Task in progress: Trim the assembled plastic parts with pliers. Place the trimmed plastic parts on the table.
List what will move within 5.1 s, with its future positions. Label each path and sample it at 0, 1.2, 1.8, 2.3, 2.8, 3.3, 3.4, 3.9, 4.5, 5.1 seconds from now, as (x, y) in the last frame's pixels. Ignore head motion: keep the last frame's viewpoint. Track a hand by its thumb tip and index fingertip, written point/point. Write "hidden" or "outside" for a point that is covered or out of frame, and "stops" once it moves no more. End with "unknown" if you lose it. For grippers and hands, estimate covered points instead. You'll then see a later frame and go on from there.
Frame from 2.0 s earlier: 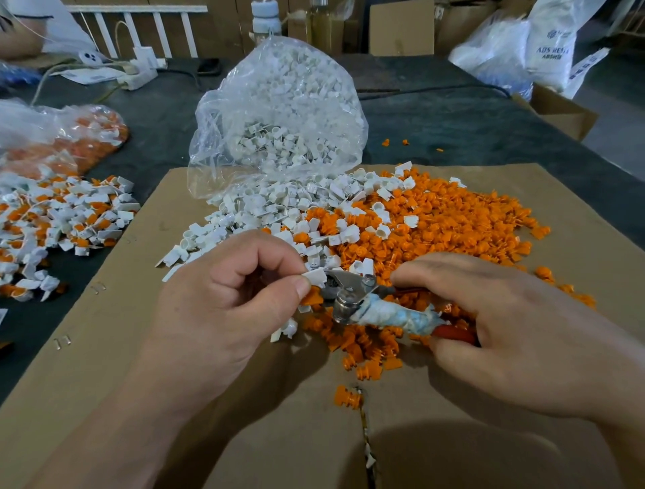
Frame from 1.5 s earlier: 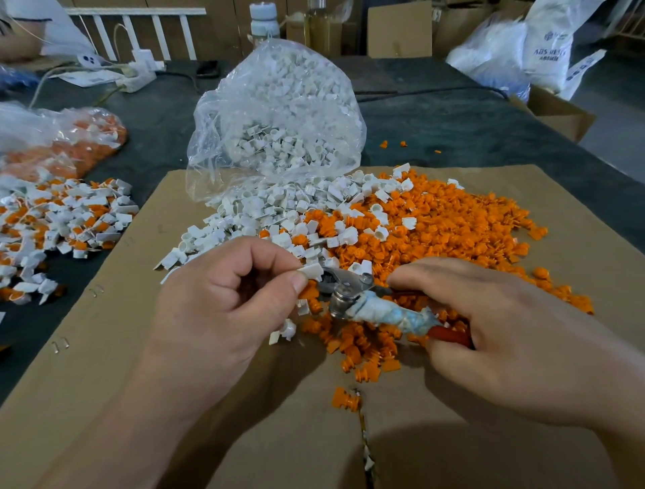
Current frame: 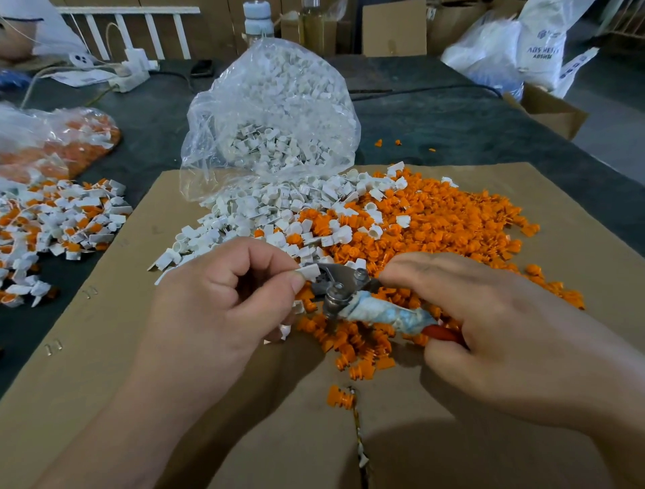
pliers with taped red handles: (375, 302) (375, 309) (379, 311) (377, 315) (381, 315) (379, 313) (381, 312) (382, 313) (374, 305) (378, 303)
assembled white and orange plastic part: (308, 274) (323, 280) (326, 278) (332, 284) (334, 280) (333, 278) (332, 278) (329, 272) (309, 277) (335, 283)
left hand: (306, 276)/(301, 283) (308, 288)/(315, 283) (310, 288)/(321, 289) (328, 288)/(323, 289) (313, 286)/(326, 288) (315, 285)/(327, 292) (325, 288)/(324, 288) (311, 281)/(323, 285) (292, 267)/(310, 283) (339, 290)/(340, 297)
right hand: (422, 340)/(359, 279) (398, 332)/(356, 268) (374, 338)/(385, 317) (361, 337)/(373, 310) (379, 348)/(407, 332) (378, 340)/(409, 333) (379, 336)/(409, 330) (381, 326)/(412, 330) (354, 330)/(372, 282) (350, 286)/(348, 296)

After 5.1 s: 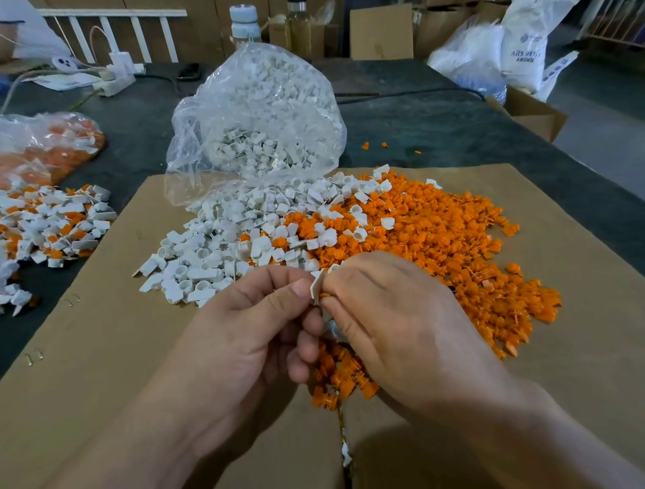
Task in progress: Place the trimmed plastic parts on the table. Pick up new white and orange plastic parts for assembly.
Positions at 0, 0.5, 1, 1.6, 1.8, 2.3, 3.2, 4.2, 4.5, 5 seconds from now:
assembled white and orange plastic part: (317, 285) (337, 305) (326, 291) hidden hidden hidden hidden hidden hidden hidden
white plastic part: hidden hidden hidden hidden hidden hidden hidden (308, 275) (317, 263) (327, 260)
orange plastic cap: hidden hidden hidden hidden hidden hidden hidden (357, 272) (361, 261) (371, 253)
left hand: (320, 292)/(322, 299) (333, 313)/(337, 295) (319, 299)/(325, 303) (127, 225)/(122, 224) (196, 238)/(201, 232) (271, 324)/(256, 320) (313, 305)/(303, 313) (316, 283)/(312, 250) (319, 286)/(319, 251) (332, 275)/(324, 232)
right hand: (332, 288)/(331, 299) (337, 300)/(355, 320) (326, 306)/(338, 325) (273, 406)/(280, 361) (296, 370)/(300, 355) (319, 344)/(307, 337) (334, 307)/(321, 304) (355, 276)/(339, 266) (365, 264)/(353, 249) (374, 246)/(359, 251)

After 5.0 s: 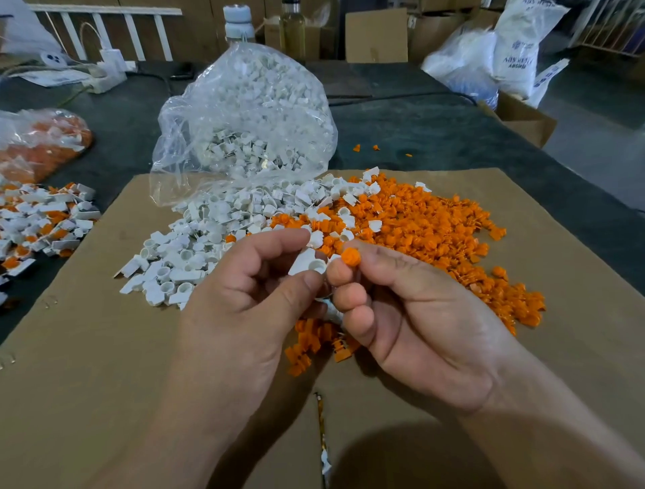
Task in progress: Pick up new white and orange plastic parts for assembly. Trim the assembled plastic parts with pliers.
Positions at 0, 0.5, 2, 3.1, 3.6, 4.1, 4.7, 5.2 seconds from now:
pliers with taped red handles: (333, 311) (333, 311) hidden hidden hidden (341, 305) (347, 272) (339, 286)
white plastic part: (307, 264) (322, 273) (314, 291) (311, 295) (309, 286) (278, 271) (256, 254) (264, 252)
orange plastic cap: (351, 257) (330, 278) (326, 299) (325, 307) (327, 295) (281, 265) (259, 250) (276, 252)
left hand: (312, 279)/(305, 235) (331, 283)/(340, 238) (325, 294)/(324, 283) (327, 305)/(324, 307) (327, 297)/(323, 303) (287, 282)/(284, 283) (259, 265)/(265, 264) (285, 264)/(270, 262)
right hand: (354, 250)/(338, 256) (338, 274)/(331, 274) (332, 291)/(310, 280) (331, 294)/(311, 306) (336, 284)/(300, 278) (340, 340)/(349, 260) (366, 305)/(356, 263) (362, 328)/(344, 298)

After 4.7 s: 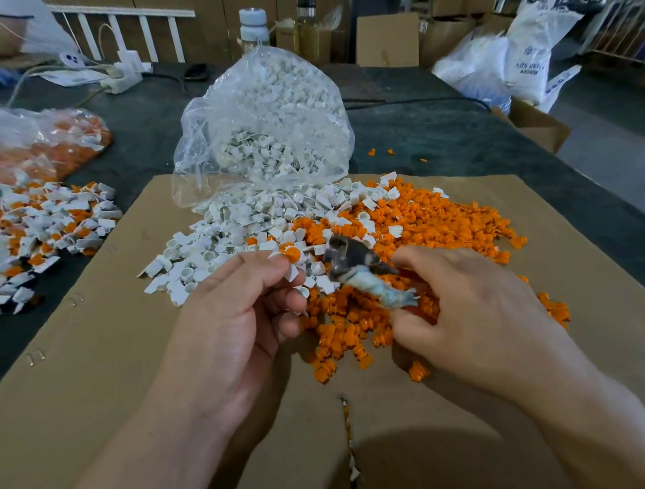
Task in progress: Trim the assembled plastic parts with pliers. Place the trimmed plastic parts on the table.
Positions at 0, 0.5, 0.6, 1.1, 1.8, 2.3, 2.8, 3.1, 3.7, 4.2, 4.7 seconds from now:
pliers with taped red handles: (375, 277) (371, 292) (371, 293) (382, 297) (382, 302) (376, 295) hidden hidden hidden (386, 297) (386, 297)
white plastic part: (288, 258) (298, 256) (299, 257) (320, 264) (322, 266) (315, 279) (355, 283) (357, 301) (356, 297) (310, 277) hidden
orange plastic cap: (291, 254) (309, 256) (312, 258) (332, 268) (333, 269) (319, 278) hidden hidden hidden (321, 281) hidden
left hand: (291, 269)/(296, 268) (317, 268)/(304, 267) (311, 267)/(307, 269) (317, 275)/(325, 280) (324, 278)/(329, 282) (310, 281)/(313, 295) (356, 283)/(353, 281) (356, 290)/(359, 297) (349, 287)/(353, 300) (308, 279)/(313, 291) (218, 237)/(201, 227)
right hand: (394, 311)/(381, 268) (393, 334)/(373, 303) (394, 335)/(369, 303) (381, 321)/(384, 324) (379, 321)/(412, 339) (360, 323)/(383, 283) (363, 288)/(358, 293) (362, 293)/(365, 316) (360, 308)/(366, 321) (344, 317)/(366, 347) (286, 412)/(301, 343)

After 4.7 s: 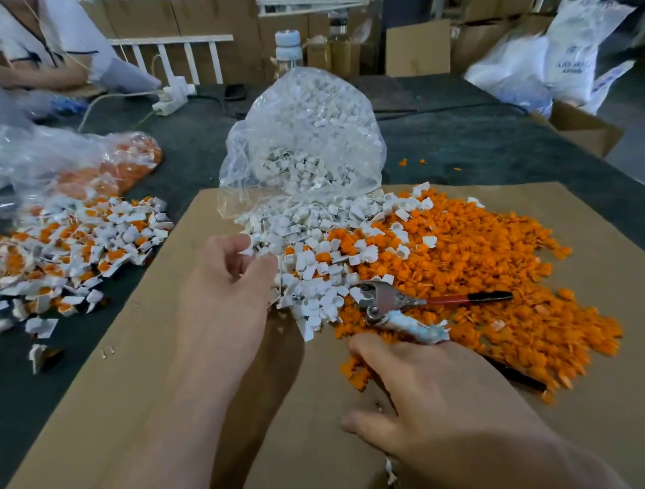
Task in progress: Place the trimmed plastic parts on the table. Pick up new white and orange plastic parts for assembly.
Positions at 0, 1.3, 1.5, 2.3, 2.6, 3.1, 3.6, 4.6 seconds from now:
white plastic part: hidden (342, 317) (369, 320) (359, 285) (364, 286) (355, 280) (361, 288) (372, 297)
orange plastic cap: hidden hidden hidden (401, 292) (408, 290) (411, 279) (394, 293) (384, 302)
left hand: (263, 248)/(247, 238) (343, 324)/(333, 314) (362, 331)/(357, 321) (352, 297)/(375, 263) (370, 311)/(384, 267) (351, 289)/(360, 277) (362, 287)/(362, 289) (381, 302)/(378, 295)
right hand: (327, 414)/(340, 349) (381, 309)/(387, 322) (390, 291)/(381, 306) (406, 278)/(385, 276) (409, 277)/(387, 281) (422, 278)/(407, 271) (401, 298)/(393, 283) (391, 300)/(387, 306)

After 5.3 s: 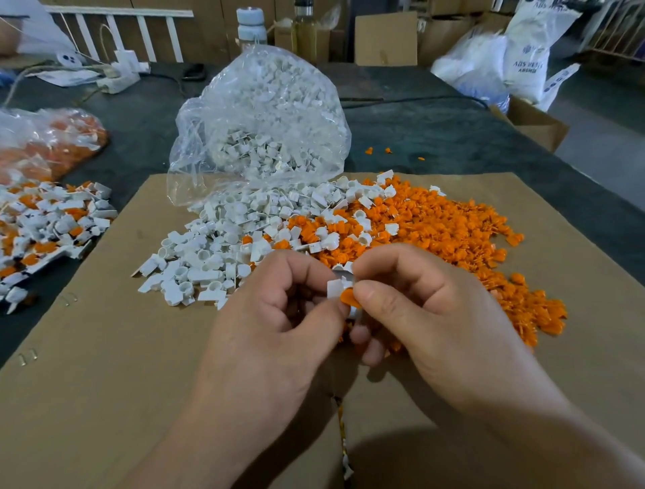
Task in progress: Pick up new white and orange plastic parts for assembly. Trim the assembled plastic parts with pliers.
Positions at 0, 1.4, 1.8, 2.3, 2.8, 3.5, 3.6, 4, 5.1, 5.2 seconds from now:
pliers with taped red handles: hidden hidden (369, 305) (372, 268) (363, 282) (366, 287) (368, 289) (370, 292) (364, 301) (364, 301)
white plastic part: (338, 289) (334, 288) (300, 270) (279, 250) (285, 252) (301, 254) (303, 256) (308, 259) (327, 282) (335, 282)
orange plastic cap: (350, 297) (347, 297) (306, 267) (291, 250) (299, 252) (314, 259) (317, 260) (320, 263) (336, 288) (342, 288)
left hand: (351, 299)/(340, 286) (348, 296)/(340, 302) (310, 283)/(301, 282) (302, 274)/(289, 264) (301, 269)/(291, 269) (302, 272)/(306, 276) (305, 271)/(309, 277) (312, 271)/(314, 281) (324, 281)/(326, 292) (336, 284)/(339, 296)
right hand: (358, 286)/(349, 277) (362, 287)/(341, 275) (382, 333)/(371, 263) (395, 304)/(384, 295) (377, 320)/(350, 273) (377, 313)/(357, 286) (369, 311)/(368, 307) (368, 322)/(388, 324) (337, 295)/(353, 302) (347, 287)/(356, 306)

